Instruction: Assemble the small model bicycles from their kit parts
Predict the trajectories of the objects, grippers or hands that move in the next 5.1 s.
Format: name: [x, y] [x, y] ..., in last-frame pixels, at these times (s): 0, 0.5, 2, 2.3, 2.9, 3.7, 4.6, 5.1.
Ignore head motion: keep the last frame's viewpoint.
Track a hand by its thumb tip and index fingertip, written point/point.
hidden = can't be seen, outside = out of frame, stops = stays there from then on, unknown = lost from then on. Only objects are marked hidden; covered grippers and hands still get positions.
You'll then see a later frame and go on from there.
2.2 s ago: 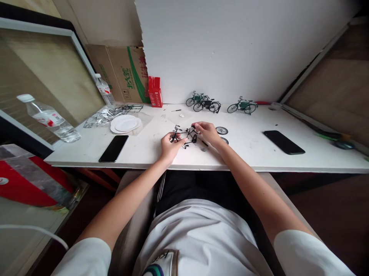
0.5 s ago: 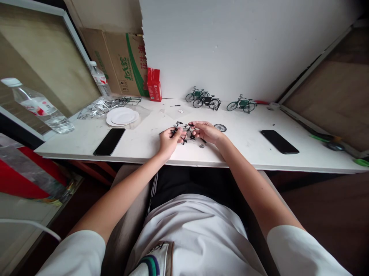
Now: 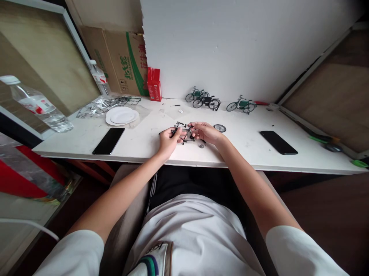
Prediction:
black model bicycle frame: [184, 130] [185, 130] [185, 129] [186, 130] [186, 130] [176, 124] [164, 117] [165, 119]
left hand: [183, 126]/[182, 131] [185, 127]/[183, 132] [186, 130]/[186, 131] [187, 131]/[186, 131] [188, 132]/[187, 132] [169, 118]/[171, 125] [155, 111]/[158, 121] [156, 113]/[158, 121]
right hand: [191, 125]/[188, 126] [191, 125]/[192, 128] [193, 124]/[193, 131] [193, 125]/[192, 133] [192, 126]/[193, 133] [203, 111]/[196, 123] [202, 123]/[196, 135] unknown

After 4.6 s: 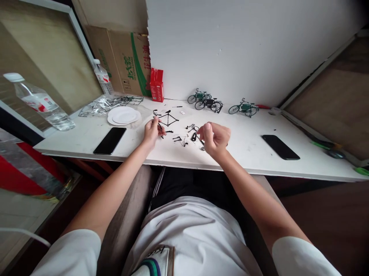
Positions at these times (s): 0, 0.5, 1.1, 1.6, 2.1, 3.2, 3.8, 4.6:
black model bicycle frame: [166, 119] [167, 120] [167, 121] [167, 120] [168, 121] [168, 121] [168, 119] [182, 115]
left hand: [158, 113]/[160, 122] [159, 114]/[160, 123] [160, 114]/[161, 123] [160, 116]/[162, 123] [161, 116]/[162, 123] [161, 116]/[162, 123] [159, 118]/[163, 121] [178, 121]/[177, 123]

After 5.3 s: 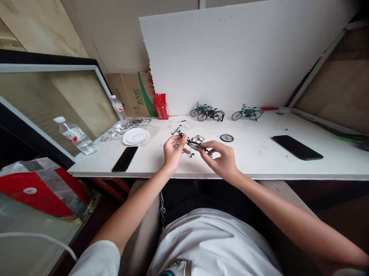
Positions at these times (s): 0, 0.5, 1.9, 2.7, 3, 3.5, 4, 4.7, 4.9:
black model bicycle frame: [184, 138] [185, 137] [192, 136] [185, 139] [178, 137] [169, 137] [171, 137] stops
small spoked model wheel: [198, 146] [197, 144] [208, 139] [201, 144] [195, 140] [183, 139] [185, 139] stops
left hand: [188, 135]/[183, 137] [190, 137]/[186, 137] [193, 143]/[187, 155] [196, 144]/[194, 142] [188, 141]/[187, 139] [179, 138]/[176, 138] [181, 139]/[178, 139] stops
right hand: [200, 149]/[199, 148] [199, 147]/[200, 147] [207, 138]/[213, 141] [201, 143]/[203, 148] [203, 143]/[199, 146] [196, 157]/[194, 156] [205, 154]/[201, 151] [202, 150]/[200, 150] [202, 151]/[200, 153]

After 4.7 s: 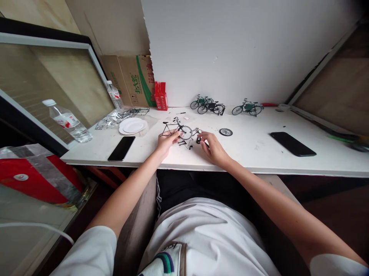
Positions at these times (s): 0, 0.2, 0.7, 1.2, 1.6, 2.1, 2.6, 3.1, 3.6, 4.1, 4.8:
black model bicycle frame: [172, 128] [173, 128] [181, 132] [186, 135] [189, 136] [191, 137] stops
small spoked model wheel: [185, 133] [186, 133] [194, 136] [199, 140] [201, 143] stops
left hand: [181, 132]/[179, 131] [182, 132]/[180, 131] [191, 135]/[188, 134] [196, 139]/[193, 137] [199, 142]/[196, 138] [200, 148]/[197, 139] [202, 148]/[197, 139] [202, 148]/[198, 140] [201, 148]/[197, 139] [201, 149]/[197, 140] [200, 146]/[197, 139]

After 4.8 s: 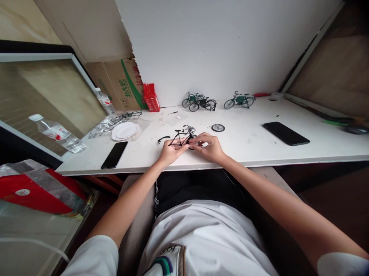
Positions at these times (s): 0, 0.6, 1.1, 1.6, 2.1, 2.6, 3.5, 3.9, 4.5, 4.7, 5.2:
black model bicycle frame: [183, 137] [182, 136] [177, 134] [177, 133] [177, 134] [174, 134] [162, 135] [160, 134] [156, 128] stops
small spoked model wheel: [193, 143] [193, 143] [191, 140] [191, 141] [190, 140] [189, 140] [176, 133] [174, 132] [171, 128] [169, 128] [170, 131]
left hand: [190, 145]/[187, 139] [189, 145]/[187, 139] [185, 141]/[182, 137] [186, 142]/[183, 137] [187, 143]/[184, 138] [186, 142]/[184, 139] [174, 136]/[170, 136] [173, 135]/[169, 136] [170, 130]/[165, 130] stops
right hand: [189, 145]/[188, 142] [190, 145]/[186, 143] [191, 142]/[191, 134] [191, 142]/[191, 141] [191, 142]/[190, 142] [187, 149]/[187, 131] [214, 128]/[218, 124] [211, 129]/[214, 126] [187, 134]/[190, 141] [185, 130]/[187, 142] [184, 128]/[186, 141]

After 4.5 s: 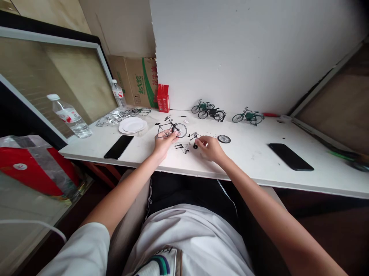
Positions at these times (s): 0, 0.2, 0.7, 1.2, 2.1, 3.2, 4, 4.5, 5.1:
black model bicycle frame: [165, 128] [163, 127] [164, 130] [166, 131] [167, 131] [170, 133] [174, 134] stops
small spoked model wheel: [180, 130] [178, 130] [178, 133] [179, 135] [181, 135] [182, 137] [186, 140] stops
left hand: [179, 132]/[173, 131] [177, 131]/[172, 130] [177, 133]/[172, 133] [179, 135]/[173, 134] [180, 136]/[175, 135] [182, 137]/[177, 137] [185, 140]/[180, 138] stops
right hand: [194, 139]/[196, 146] [192, 135]/[191, 146] [191, 133]/[191, 145] [192, 142]/[189, 143] [197, 135]/[193, 136] [195, 141]/[193, 141] [195, 141]/[196, 143] [195, 140]/[191, 141] [192, 142]/[190, 145]

